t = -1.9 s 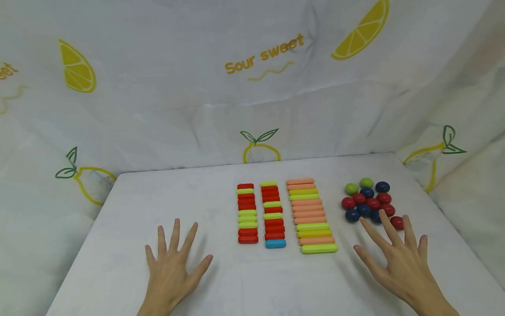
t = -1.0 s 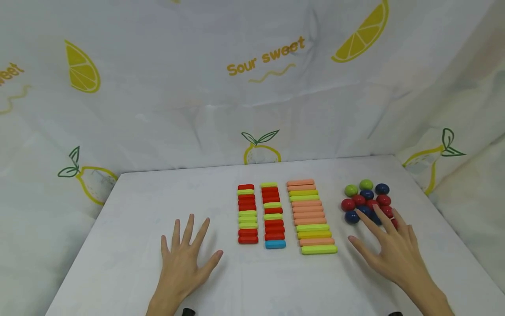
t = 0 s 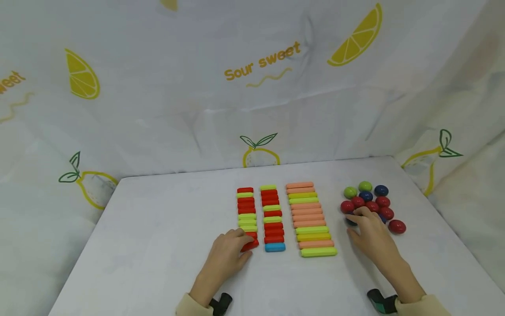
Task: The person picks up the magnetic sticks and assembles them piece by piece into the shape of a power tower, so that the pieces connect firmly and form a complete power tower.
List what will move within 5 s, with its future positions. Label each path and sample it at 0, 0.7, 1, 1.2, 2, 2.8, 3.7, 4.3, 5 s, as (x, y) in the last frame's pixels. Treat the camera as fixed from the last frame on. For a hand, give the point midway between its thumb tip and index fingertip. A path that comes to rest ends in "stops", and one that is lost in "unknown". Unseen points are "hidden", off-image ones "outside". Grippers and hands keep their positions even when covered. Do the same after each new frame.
short red magnetic stick: (250, 245) (250, 254) (250, 257) (249, 258) (268, 269) (267, 292) (253, 290) (254, 285) (256, 280)
dark blue magnetic ball: (351, 220) (355, 223) (354, 225) (348, 226) (287, 257) (273, 271) (235, 287) (236, 286) (237, 283)
dark blue magnetic ball: (363, 213) (363, 213) (363, 213) (363, 213) (363, 213) (363, 213) (362, 215) (362, 222) (338, 233)
left hand: (258, 249) (259, 259) (259, 263) (260, 264) (280, 273) (283, 278) (258, 294) (260, 292) (263, 287)
right hand: (355, 227) (361, 226) (360, 227) (352, 229) (290, 265) (279, 273) (368, 218) (366, 225) (338, 236)

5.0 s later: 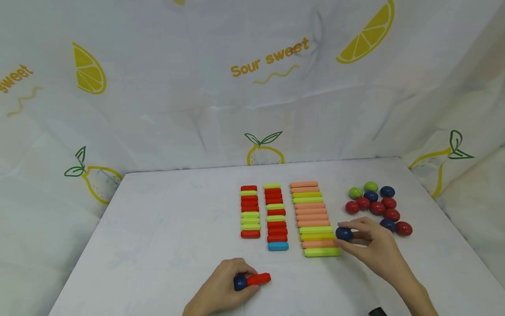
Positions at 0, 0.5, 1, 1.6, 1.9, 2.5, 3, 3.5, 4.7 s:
short red magnetic stick: (259, 279) (261, 277) (263, 278) (252, 280) (244, 280) (246, 273) (250, 274) (252, 276) (249, 278)
dark blue magnetic ball: (240, 282) (242, 281) (244, 282) (246, 305) (247, 301) (261, 285) (266, 284) stops
dark blue magnetic ball: (343, 233) (296, 264) (281, 272) (256, 260) (240, 257) (229, 260) (232, 263) (229, 268) (228, 268)
short red magnetic stick: (251, 234) (251, 234) (251, 234) (251, 234) (251, 234) (248, 243) (243, 257) (241, 262) (244, 258)
left hand: (265, 286) (270, 283) (272, 283) (264, 269) (251, 263) (245, 263) (248, 265) (254, 264) (253, 263)
right hand: (342, 237) (294, 270) (277, 277) (258, 261) (257, 242) (255, 247) (252, 262) (246, 264) (411, 233)

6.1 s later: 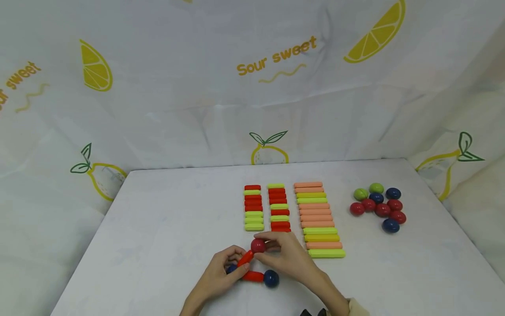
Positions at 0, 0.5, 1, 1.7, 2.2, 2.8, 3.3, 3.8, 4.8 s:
short red magnetic stick: (252, 276) (250, 274) (250, 276) (251, 276) (252, 282) (253, 281) (252, 277) (249, 265) (249, 265)
dark blue magnetic ball: (271, 278) (268, 268) (268, 271) (269, 272) (270, 280) (271, 279) (271, 276) (267, 264) (267, 265)
dark blue magnetic ball: (231, 269) (233, 282) (233, 283) (234, 283) (235, 285) (234, 285) (234, 281) (233, 267) (232, 267)
short red magnetic stick: (245, 258) (240, 257) (240, 258) (240, 258) (242, 260) (243, 259) (243, 256) (242, 244) (242, 245)
red magnetic ball: (258, 246) (247, 242) (248, 244) (246, 244) (248, 245) (248, 244) (249, 243) (247, 233) (248, 234)
short lime magnetic stick: (254, 227) (254, 227) (252, 234) (261, 250) (258, 259) (259, 261) (260, 259) (258, 248) (257, 248)
left hand: (256, 262) (253, 259) (253, 260) (253, 259) (254, 259) (254, 260) (253, 257) (252, 240) (251, 240)
right hand: (259, 249) (257, 230) (257, 238) (262, 252) (260, 261) (254, 226) (257, 227) (249, 223) (258, 220)

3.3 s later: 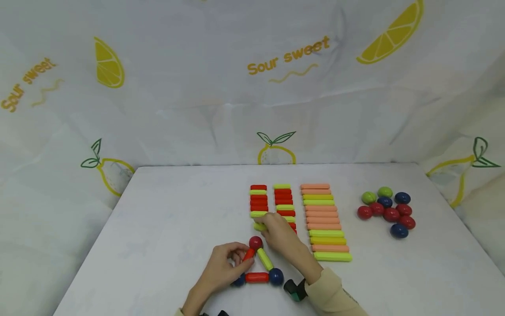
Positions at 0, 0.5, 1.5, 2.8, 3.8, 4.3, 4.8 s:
short red magnetic stick: (257, 277) (255, 265) (254, 264) (253, 270) (262, 254) (260, 253) (257, 248)
dark blue magnetic ball: (276, 276) (272, 264) (272, 265) (269, 260) (260, 236) (254, 234) (251, 233)
dark blue magnetic ball: (239, 280) (238, 266) (237, 267) (238, 281) (264, 273) (266, 271) (266, 265)
short red magnetic stick: (249, 255) (247, 244) (247, 244) (238, 262) (249, 264) stops
red magnetic ball: (256, 243) (253, 233) (254, 235) (239, 242) (234, 253) (231, 258) (230, 260)
short lime magnetic stick: (265, 259) (263, 248) (263, 248) (253, 251) (248, 244) (245, 246) (242, 245)
short lime magnetic stick: (259, 226) (253, 220) (253, 226) (236, 235) (229, 248) (228, 254) (226, 255)
short lime magnetic stick: (259, 213) (259, 213) (259, 213) (267, 225) (263, 229) (257, 227) (251, 225)
left hand: (258, 257) (257, 240) (257, 240) (248, 241) (245, 256) (245, 260) (244, 261)

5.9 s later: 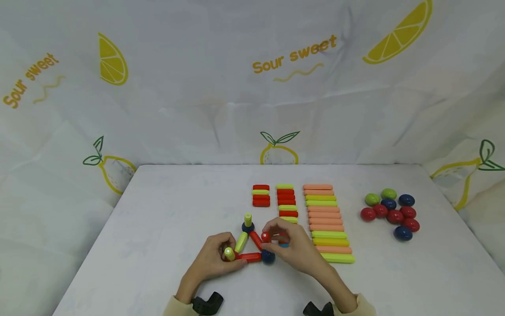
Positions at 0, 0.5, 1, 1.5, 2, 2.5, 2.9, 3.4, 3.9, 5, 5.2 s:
short red magnetic stick: (266, 237) (269, 250) stops
dark blue magnetic ball: (403, 233) (403, 233) (403, 233) (404, 237) (361, 215) (241, 239) (229, 245) stops
red magnetic ball: (368, 214) (368, 214) (368, 214) (368, 214) (368, 214) (368, 214) (368, 214) (368, 214) (368, 214) (252, 210) (250, 211)
right hand: (267, 241) (269, 255) (331, 223) (405, 235) (362, 217) (242, 244) (228, 250) (303, 208) (366, 214) (252, 214) (250, 215)

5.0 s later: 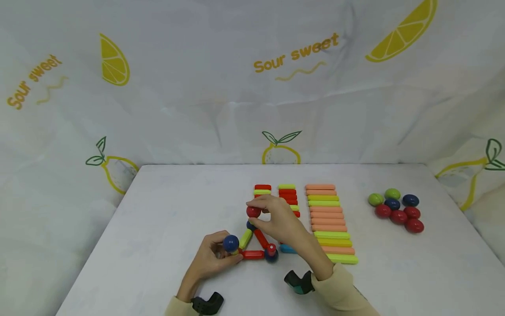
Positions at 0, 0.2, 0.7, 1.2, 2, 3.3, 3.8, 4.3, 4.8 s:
red magnetic ball: (414, 226) (414, 226) (414, 226) (414, 224) (414, 223) (271, 244) stops
long lime magnetic stick: (342, 259) (342, 259) (342, 259) (342, 259) (342, 259) (342, 259) (335, 259) (330, 267) (268, 223)
right hand: (254, 214) (252, 216) (265, 208) (389, 207) (414, 222) (272, 248) (336, 266) (326, 269) (268, 227)

